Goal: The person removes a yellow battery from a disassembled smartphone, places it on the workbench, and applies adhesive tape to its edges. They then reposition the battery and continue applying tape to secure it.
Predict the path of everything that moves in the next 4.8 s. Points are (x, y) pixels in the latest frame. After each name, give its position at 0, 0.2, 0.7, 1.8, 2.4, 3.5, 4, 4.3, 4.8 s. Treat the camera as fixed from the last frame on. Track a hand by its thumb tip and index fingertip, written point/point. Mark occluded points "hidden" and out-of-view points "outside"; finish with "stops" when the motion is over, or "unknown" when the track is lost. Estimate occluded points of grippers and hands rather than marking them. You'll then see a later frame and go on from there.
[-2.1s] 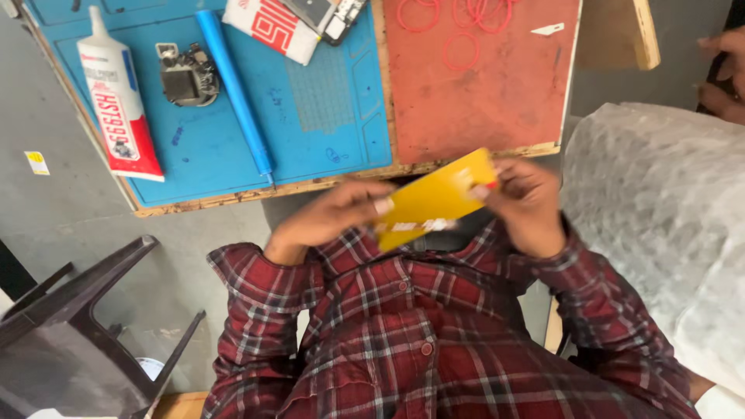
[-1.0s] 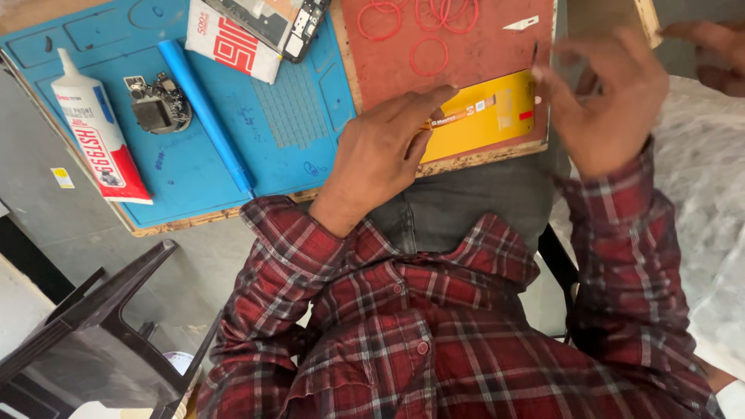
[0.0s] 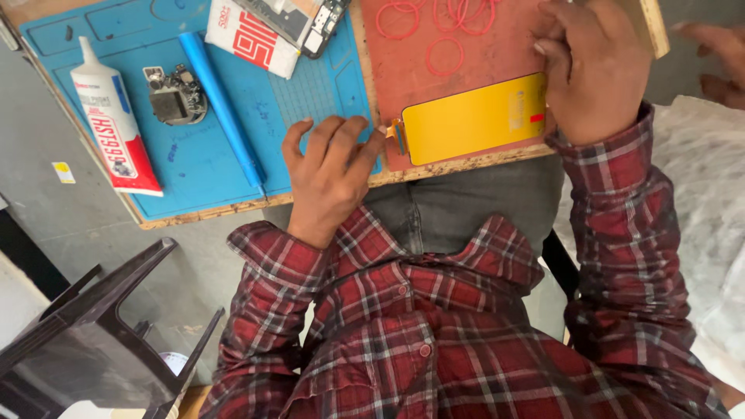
yellow phone panel with orange flex cable: (475, 119) (471, 120) (477, 119) (505, 109) stops
left hand: (365, 144)/(376, 131) (366, 157)/(382, 133) (391, 179)/(391, 134) (400, 176)/(407, 134) unknown
right hand: (558, 50)/(552, 27) (581, 69)/(575, 62) (536, 147)/(533, 135) (424, 131)/(422, 118) stops

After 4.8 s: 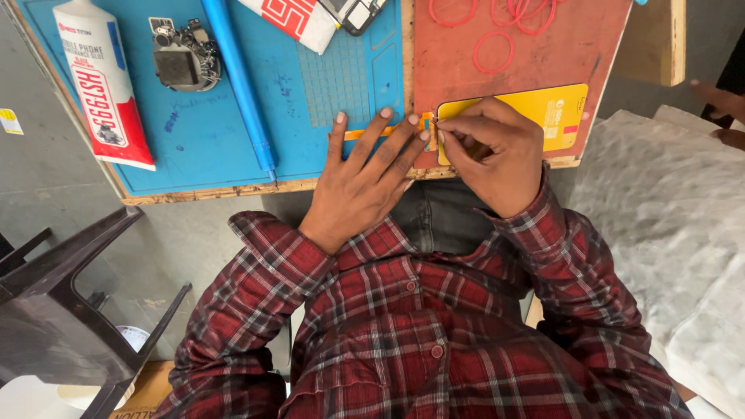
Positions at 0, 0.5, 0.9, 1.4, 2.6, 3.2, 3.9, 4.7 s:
yellow phone panel with orange flex cable: (521, 116) (520, 116) (520, 116) (499, 128) (489, 132) (498, 131) (503, 130) (511, 133)
small metal scalpel blade: (438, 126) (435, 129) (435, 135) hidden (564, 135) (567, 140) (548, 154) (526, 170)
left hand: (409, 178)/(424, 134) (412, 176)/(421, 128) (426, 142)/(427, 113) (422, 167)/(426, 157) (505, 250)/(543, 234) (504, 210)/(534, 180) (502, 203)/(531, 165) (425, 219)/(424, 213)
right hand: (444, 133)/(444, 122) (442, 134)/(444, 124) (442, 139)/(443, 130) (505, 182)/(511, 175) (578, 145)/(579, 136) (579, 145)/(582, 140) (579, 166)/(588, 162) (521, 206)/(519, 195)

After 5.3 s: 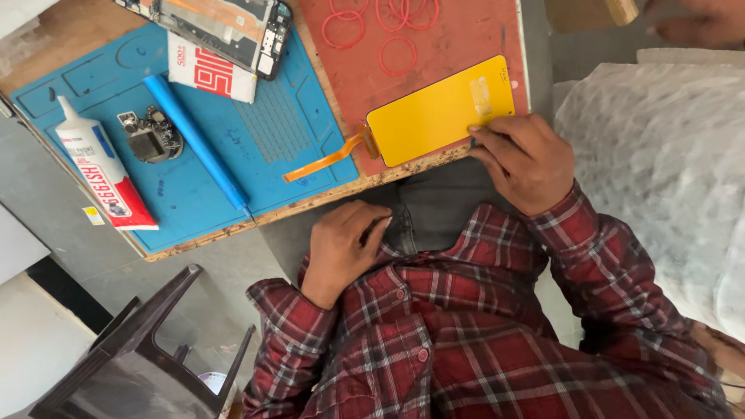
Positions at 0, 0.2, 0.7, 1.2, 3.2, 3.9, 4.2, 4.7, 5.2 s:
roll of amber tape: hidden hidden hidden hidden outside (438, 162) (421, 167) (412, 199) (403, 190)
left hand: (388, 219)/(385, 212) (380, 215)/(377, 210) (377, 217)/(376, 210) (389, 215)/(389, 209) (355, 220)/(352, 210) (393, 193)/(359, 142) (420, 179)/(380, 100) (369, 173)/(349, 122) (364, 181)/(360, 159)
right hand: (475, 154)/(474, 131) (474, 148)/(477, 140) (427, 202)/(424, 195) (426, 205)/(426, 197) outside (480, 186)/(468, 173) (458, 194)/(455, 187) (447, 192)/(437, 189) (443, 193)/(440, 189)

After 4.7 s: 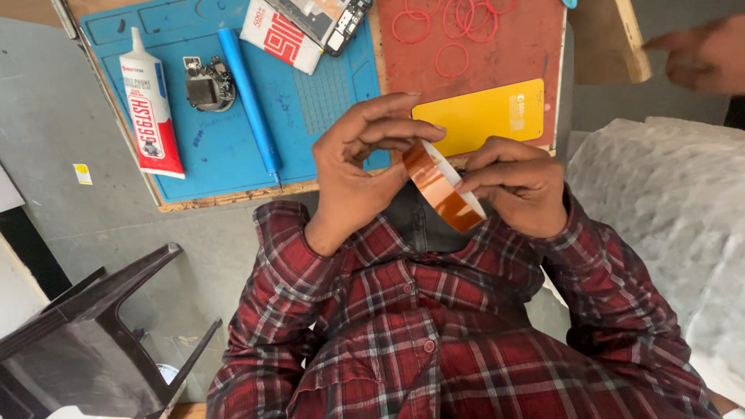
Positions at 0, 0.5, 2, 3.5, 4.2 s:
roll of amber tape: (443, 186) (439, 175) (435, 183) (436, 223) (437, 233)
left hand: (412, 154)/(410, 99) (410, 156)/(418, 130) (414, 183)/(414, 166) (433, 192)/(435, 185) (430, 188)/(435, 182)
right hand: (471, 191)/(464, 184) (468, 190)/(468, 184) (476, 207)/(457, 210) (431, 245)/(430, 243) (471, 211)/(464, 211)

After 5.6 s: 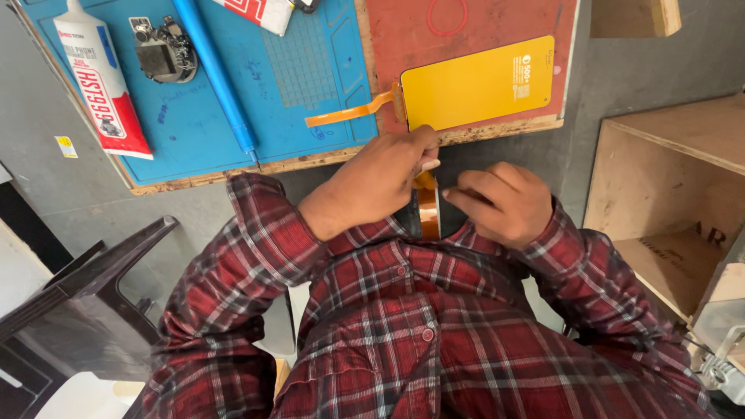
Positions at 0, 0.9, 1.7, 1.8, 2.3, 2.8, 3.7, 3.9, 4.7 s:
small metal scalpel blade: hidden (440, 189) (440, 193) (440, 194) (459, 198) (441, 196) (445, 192) (444, 194) (442, 200)
left hand: (421, 165)/(428, 159) (416, 168)/(427, 155) (415, 171)/(428, 156) (415, 174)/(431, 159) (423, 170)/(431, 153) (418, 171)/(428, 157) (422, 172)/(427, 159) (416, 173)/(426, 153) (414, 182)/(428, 166)
right hand: (467, 200)/(452, 191) (460, 195)/(444, 192) (470, 217)/(450, 196) (469, 218)/(449, 196) (495, 218)/(468, 190) (458, 200)/(449, 197) (463, 213)/(454, 194) (481, 218)/(463, 197) (458, 202)/(447, 206)

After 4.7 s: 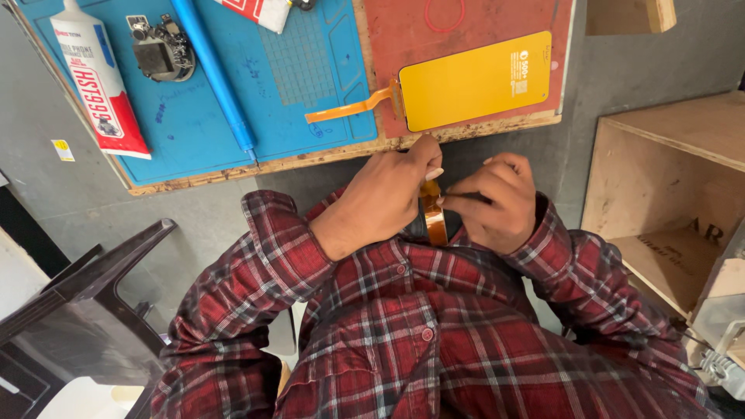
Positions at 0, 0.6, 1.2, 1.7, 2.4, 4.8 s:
short piece of amber tape: (430, 189) (428, 193) (430, 192) (431, 193) (431, 194) (348, 192)
left hand: (413, 179)/(427, 164) (409, 184)/(426, 167) (407, 184)/(426, 165) (408, 185)/(427, 168) (411, 184)/(429, 168) (344, 167)/(346, 175)
right hand: (457, 199)/(446, 203) (452, 201)/(443, 208) (472, 191)/(461, 200) (454, 205)/(445, 213) (456, 206)/(438, 211) unknown

